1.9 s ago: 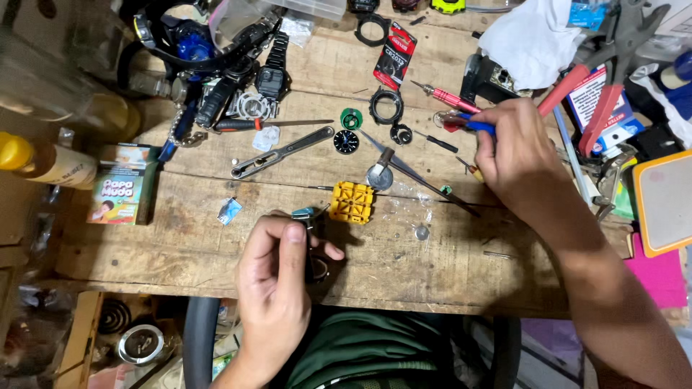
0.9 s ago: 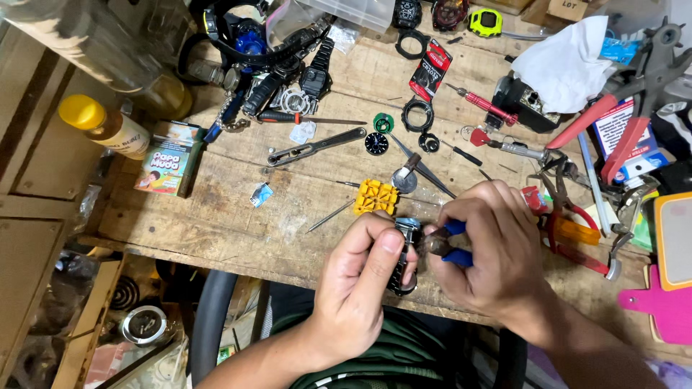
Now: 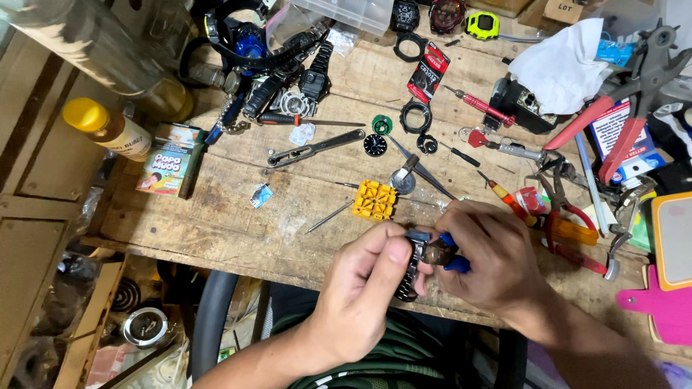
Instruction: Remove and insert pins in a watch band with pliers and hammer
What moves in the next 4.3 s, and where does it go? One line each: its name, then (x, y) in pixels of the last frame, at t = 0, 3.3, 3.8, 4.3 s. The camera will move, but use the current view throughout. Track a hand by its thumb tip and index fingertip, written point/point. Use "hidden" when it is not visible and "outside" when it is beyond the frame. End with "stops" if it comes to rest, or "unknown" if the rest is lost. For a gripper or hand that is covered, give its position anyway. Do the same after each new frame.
blue-handled cutting pliers: (447, 255) hidden hidden (533, 229)
dark metal-band wristwatch: (411, 266) (349, 234) (491, 155) hidden
left hand: (403, 248)/(426, 262) (345, 251)/(347, 254) (490, 165)/(480, 192) (535, 209)/(511, 238)

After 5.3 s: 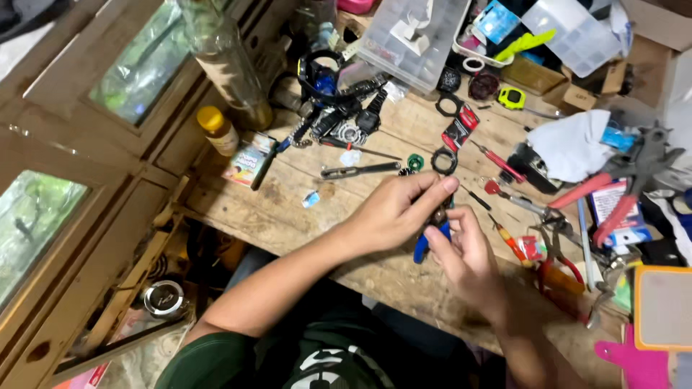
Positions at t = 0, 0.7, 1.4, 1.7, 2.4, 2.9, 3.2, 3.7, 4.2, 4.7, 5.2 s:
blue-handled cutting pliers: (432, 231) (420, 215) (477, 225) (469, 212) (481, 209) (494, 177) (479, 204) (479, 198) (472, 205) (464, 210) (461, 210)
dark metal-band wristwatch: hidden hidden (424, 178) (446, 167) (437, 174) (447, 173) (446, 166) (455, 172) (449, 176) (443, 176) (439, 178)
left hand: (451, 182)/(433, 210) (428, 227)/(423, 241) (443, 189)/(439, 153) (461, 194)/(467, 146) (459, 170)/(459, 164) (447, 160)/(451, 157) (446, 149)/(447, 154) (457, 153)/(457, 154) (455, 156)/(451, 162) (450, 156)/(445, 162) (444, 159)/(444, 182)
right hand: (435, 235)/(440, 225) (424, 219)/(425, 219) (466, 204)/(469, 210) (442, 201)/(440, 204) (468, 189)/(473, 187) (475, 162)/(474, 170) (474, 192)/(476, 179) (470, 196)/(475, 174) (459, 203)/(466, 182) (458, 214)/(463, 182) (462, 215)/(455, 182)

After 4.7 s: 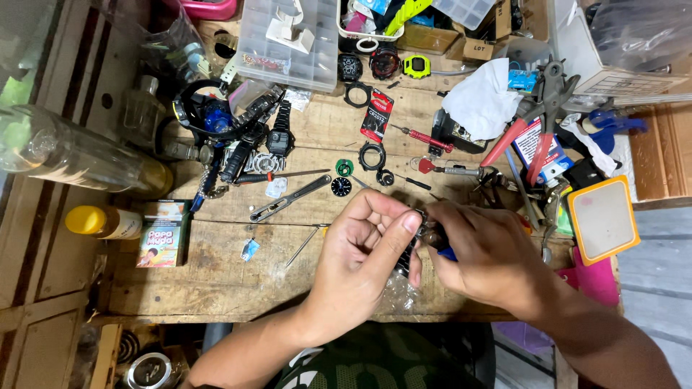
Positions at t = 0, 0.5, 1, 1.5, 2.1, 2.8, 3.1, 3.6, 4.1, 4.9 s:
blue-handled cutting pliers: (440, 241) (436, 244) (445, 241) (425, 263) (421, 253) (428, 259) (431, 251) (428, 233) (448, 258) (446, 251)
dark metal-band wristwatch: (409, 246) (405, 251) (412, 256) (405, 246) (393, 257) (393, 259) (388, 260) (394, 256) (405, 275) (395, 266)
left hand: (412, 222)/(408, 225) (406, 230)/(411, 251) (413, 233)/(416, 253) (393, 233)/(390, 249) (386, 234)/(380, 256) (385, 236)/(385, 260) (383, 235)/(383, 258) (423, 258)/(405, 255) (439, 286)/(423, 268) (408, 223)/(433, 216)
right hand: (434, 244)/(432, 210) (439, 248)/(424, 214) (430, 220)/(451, 227) (401, 251)/(398, 257) (409, 238)/(420, 251) (416, 262)/(426, 242) (429, 273)/(430, 236) (426, 258)/(436, 254) (439, 281)/(455, 303) (403, 249)/(406, 245)

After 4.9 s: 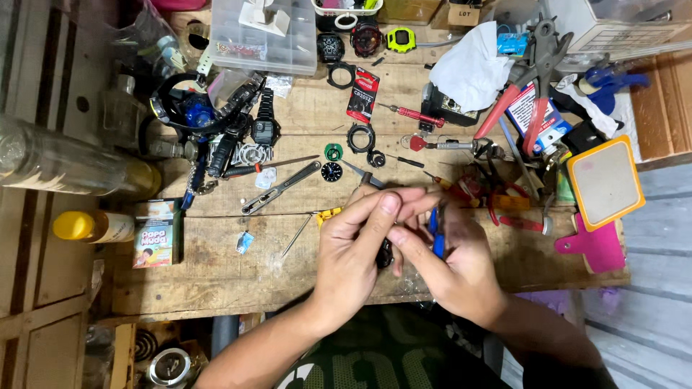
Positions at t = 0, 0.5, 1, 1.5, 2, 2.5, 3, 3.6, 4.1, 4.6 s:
blue-handled cutting pliers: (436, 229) (440, 226) (443, 221) (430, 228) (431, 232) (428, 239) (419, 259) (421, 255) (418, 288) (419, 290)
dark metal-band wristwatch: (385, 249) (390, 218) (389, 230) (392, 238) (395, 247) (388, 260) (395, 260) (384, 269) hidden hidden
left hand: (394, 204)/(420, 194) (387, 208)/(391, 223) (383, 209)/(393, 223) (388, 221)/(396, 236) (391, 228)/(399, 242) (387, 220)/(404, 273) (387, 230)/(383, 267) (387, 232)/(387, 270) (371, 252)/(359, 276) (372, 251)/(354, 282)
right hand: (392, 230)/(395, 226) (402, 228)/(403, 207) (437, 219)/(434, 196) (417, 215)/(423, 210) (429, 227)/(426, 213) (412, 246)/(424, 221) (412, 251)/(418, 253) (409, 233)/(431, 236) (387, 293)/(409, 308) (390, 298)/(418, 309)

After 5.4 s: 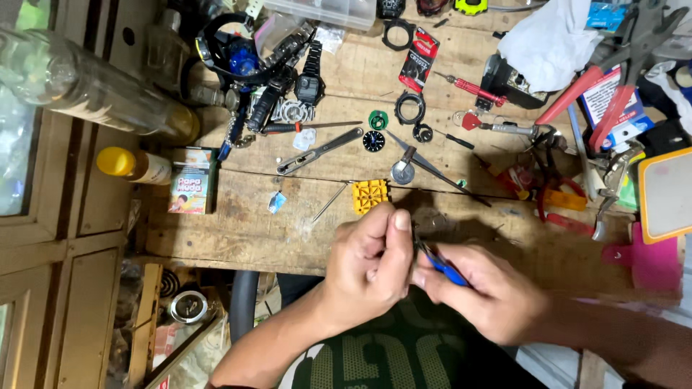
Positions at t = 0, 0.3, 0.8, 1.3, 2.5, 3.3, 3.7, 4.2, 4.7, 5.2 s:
blue-handled cutting pliers: (441, 265) (442, 245) (456, 250) (474, 274) (522, 241) (453, 230) (467, 180) (478, 192) (450, 220) (464, 212)
dark metal-band wristwatch: hidden (410, 242) (418, 259) (448, 291) (331, 232) (386, 246) (390, 236) (387, 221) (404, 221) (413, 223)
left hand: (406, 221)/(387, 257) (408, 211)/(404, 254) (419, 228)/(427, 260) (447, 271)/(434, 299) (253, 231)/(310, 270) (382, 198)/(394, 235) (385, 195)/(395, 227) (384, 195)/(396, 222) (404, 202)/(414, 231) (451, 234)/(432, 224)
right hand: (415, 276)/(441, 297) (450, 250)/(433, 222) (455, 237)/(465, 235) (473, 246)/(493, 259) (493, 241)/(517, 275) (437, 247)/(442, 217) (462, 201)/(476, 175) (458, 210)/(476, 200) (440, 237)/(448, 196) (462, 234)/(450, 225)

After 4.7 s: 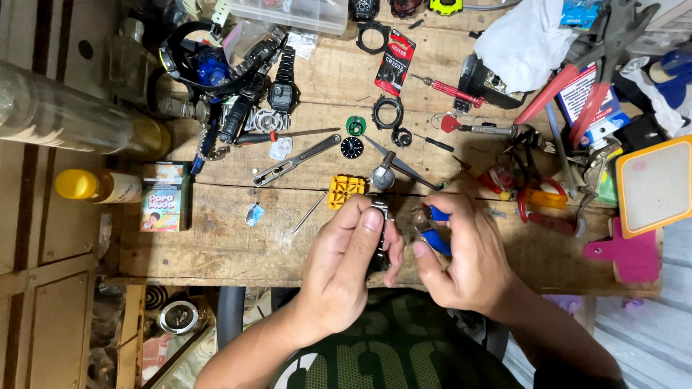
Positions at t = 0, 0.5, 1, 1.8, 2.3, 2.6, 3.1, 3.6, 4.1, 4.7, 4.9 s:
blue-handled cutting pliers: (430, 227) (443, 221) (460, 248) (473, 247) (434, 241) (432, 249) (431, 254) (434, 256) (440, 240) (432, 262) (439, 264)
dark metal-band wristwatch: (379, 236) (390, 234) (418, 262) (385, 249) (398, 245) (397, 244) (407, 247) (414, 247) (410, 255) (403, 256) (402, 265)
left hand: (377, 217)/(390, 244) (429, 245)/(410, 234) (439, 276)/(441, 281) (376, 217)/(392, 254) (387, 223)/(401, 258) (382, 223)/(396, 264) (397, 229)/(402, 269) (406, 232)/(406, 272) (403, 232)/(405, 269) (392, 231)/(381, 270) (388, 249)/(378, 284)
right hand: (421, 244)/(428, 202) (441, 244)/(429, 235) (453, 268)/(449, 287) (448, 261)/(476, 242) (440, 249)/(420, 195) (428, 241)/(425, 215) (422, 246)/(421, 229) (422, 246)/(433, 243) (439, 214)/(430, 190) (412, 261)/(411, 239) (422, 264)/(419, 244)

